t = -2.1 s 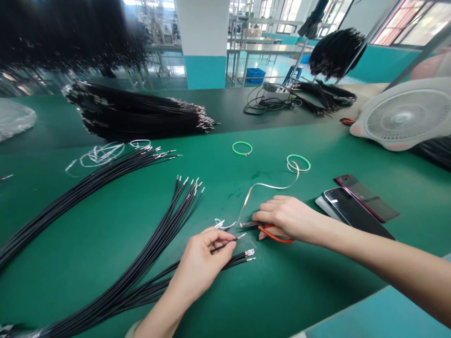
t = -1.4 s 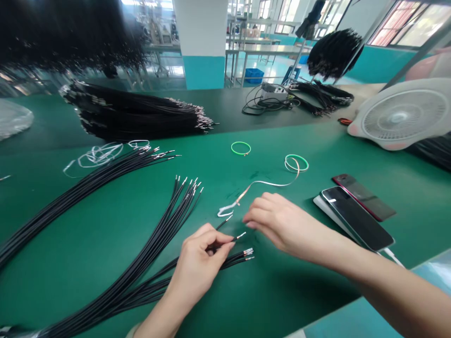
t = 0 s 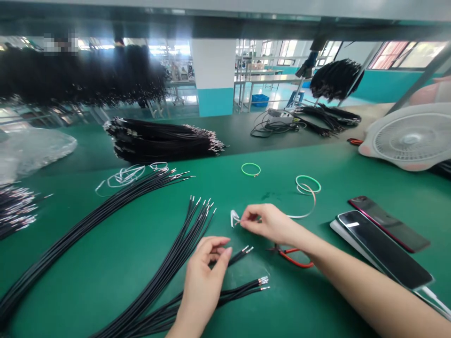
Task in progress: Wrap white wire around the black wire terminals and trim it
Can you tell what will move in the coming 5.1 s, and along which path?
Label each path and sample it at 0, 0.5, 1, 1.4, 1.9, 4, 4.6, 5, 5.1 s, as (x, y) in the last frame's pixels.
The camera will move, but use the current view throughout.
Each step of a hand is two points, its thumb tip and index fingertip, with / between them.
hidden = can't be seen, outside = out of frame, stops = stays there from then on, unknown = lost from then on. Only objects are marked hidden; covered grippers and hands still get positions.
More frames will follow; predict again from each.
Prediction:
white flat wire: (271, 217) (274, 226) (271, 225) (271, 226) (266, 218) (272, 233) (258, 243) (264, 236) (266, 238)
black wires with metal terminals: (176, 300) (182, 294) (185, 292) (185, 292) (185, 291) (180, 310) (197, 299) (203, 282) (204, 284)
left hand: (229, 247)/(229, 240) (245, 249)/(246, 254) (247, 255)/(248, 258) (247, 255)/(247, 259) (246, 257)/(244, 244) (134, 304)/(133, 293) (209, 275)/(214, 283) (214, 272)/(219, 256) (209, 272)/(210, 254)
right hand: (241, 221)/(241, 226) (235, 237)/(235, 244) (237, 235)/(238, 241) (247, 225)/(237, 211) (239, 239)/(232, 234) (225, 257)/(232, 260) (208, 267)/(210, 271) (226, 255)/(224, 260) (224, 261)/(225, 270)

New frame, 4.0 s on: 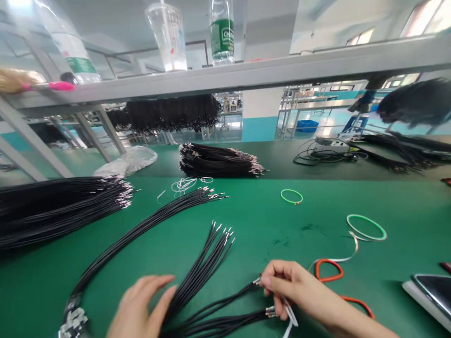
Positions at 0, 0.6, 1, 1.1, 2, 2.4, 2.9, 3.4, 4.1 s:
white flat wire: (314, 264) (297, 268) (304, 262) (307, 265) (303, 268) (303, 267) (301, 265) stops
black wires with metal terminals: (211, 307) (226, 306) (233, 291) (233, 294) (195, 317) (196, 315) (196, 314) (191, 316) (188, 315)
left hand: (175, 286)/(175, 278) (238, 288)/(242, 301) (244, 285)/(251, 272) (240, 283)/(242, 267) (247, 292)/(246, 279) (251, 284)/(249, 269) (247, 292)/(255, 273) (248, 282)/(247, 272) (242, 268)/(241, 268)
right hand: (258, 273)/(264, 282) (241, 275)/(241, 282) (259, 270)/(256, 276) (257, 276)/(256, 287) (255, 280)/(257, 291) (254, 279)/(258, 289) (253, 278)/(255, 288) (251, 278)/(251, 287) (251, 274)/(249, 284)

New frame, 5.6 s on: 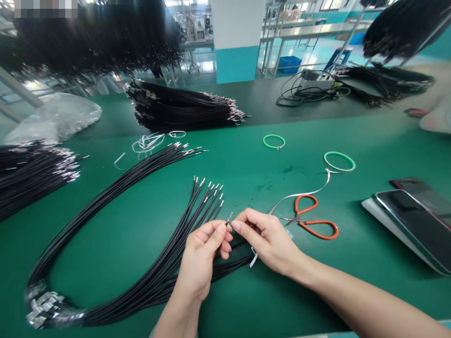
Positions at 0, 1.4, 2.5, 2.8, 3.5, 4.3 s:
orange-handled scissors: (309, 218) (309, 218) (312, 229) (294, 244) (288, 247) (267, 202)
white flat wire: (274, 207) (271, 191) (274, 195) (273, 195) (274, 197) (278, 177)
black wires with metal terminals: (175, 265) (190, 257) (188, 267) stops
left hand: (228, 221)/(232, 228) (241, 241)/(250, 235) (249, 237)/(254, 234) (250, 240)/(255, 236) (253, 243)/(257, 239) (250, 241)/(245, 235)
right hand: (235, 221)/(235, 231) (245, 225)/(250, 238) (311, 228)/(294, 218) (288, 248)/(282, 240) (281, 247)/(286, 241) (274, 224)/(265, 215)

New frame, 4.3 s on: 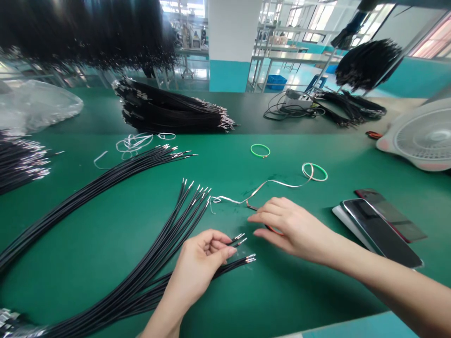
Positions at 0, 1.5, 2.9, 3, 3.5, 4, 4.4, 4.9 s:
orange-handled scissors: (252, 207) hidden (273, 215) stops
white flat wire: (264, 184) (264, 184) (264, 205) stops
black wires with metal terminals: (166, 278) (165, 278) (165, 267) (165, 267) (166, 268) (166, 269) (168, 269) (165, 267)
left hand: (235, 246)/(231, 240) (229, 242)/(230, 243) (217, 219)/(219, 218) (217, 222)/(220, 219) (224, 227)/(220, 221) (220, 225)/(222, 223) (221, 225)/(224, 230) (218, 223)/(216, 213)
right hand: (258, 229)/(251, 221) (253, 216)/(248, 212) (231, 218)/(226, 206) (229, 220)/(223, 210) (225, 225)/(225, 215) (226, 227)/(223, 216) (226, 235)/(221, 206) (225, 227)/(227, 230)

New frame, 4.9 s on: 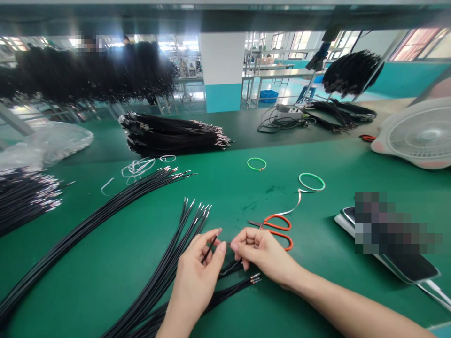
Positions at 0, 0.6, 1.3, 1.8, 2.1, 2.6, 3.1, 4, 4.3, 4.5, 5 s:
left hand: (222, 241)/(220, 231) (219, 237)/(214, 228) (221, 246)/(218, 239) (222, 249)/(224, 239) (222, 250)/(228, 242) (223, 249)/(230, 239) (222, 248)/(227, 235) (222, 240)/(220, 233) (221, 239)/(221, 236) (219, 239)/(222, 237) (228, 240)/(222, 236)

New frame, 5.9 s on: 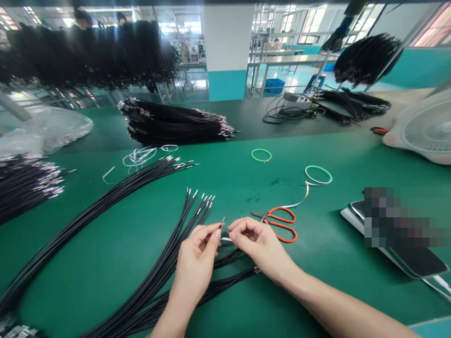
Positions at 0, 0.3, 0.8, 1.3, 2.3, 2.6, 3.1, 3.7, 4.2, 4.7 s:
left hand: (220, 229)/(222, 224) (222, 234)/(218, 224) (223, 238)/(224, 230) (226, 234)/(225, 226) (224, 228)/(221, 229) (222, 226)/(220, 228) (220, 227)/(220, 230) (220, 227)/(223, 240) (226, 233)/(228, 240) (236, 263)/(243, 263)
right hand: (230, 232)/(234, 238) (229, 232)/(233, 237) (229, 230)/(233, 237) (231, 229)/(233, 235) (227, 228)/(226, 231) (227, 228)/(224, 232) (226, 232)/(226, 237) (227, 230)/(226, 239) (231, 227)/(223, 226) (243, 239)/(250, 260)

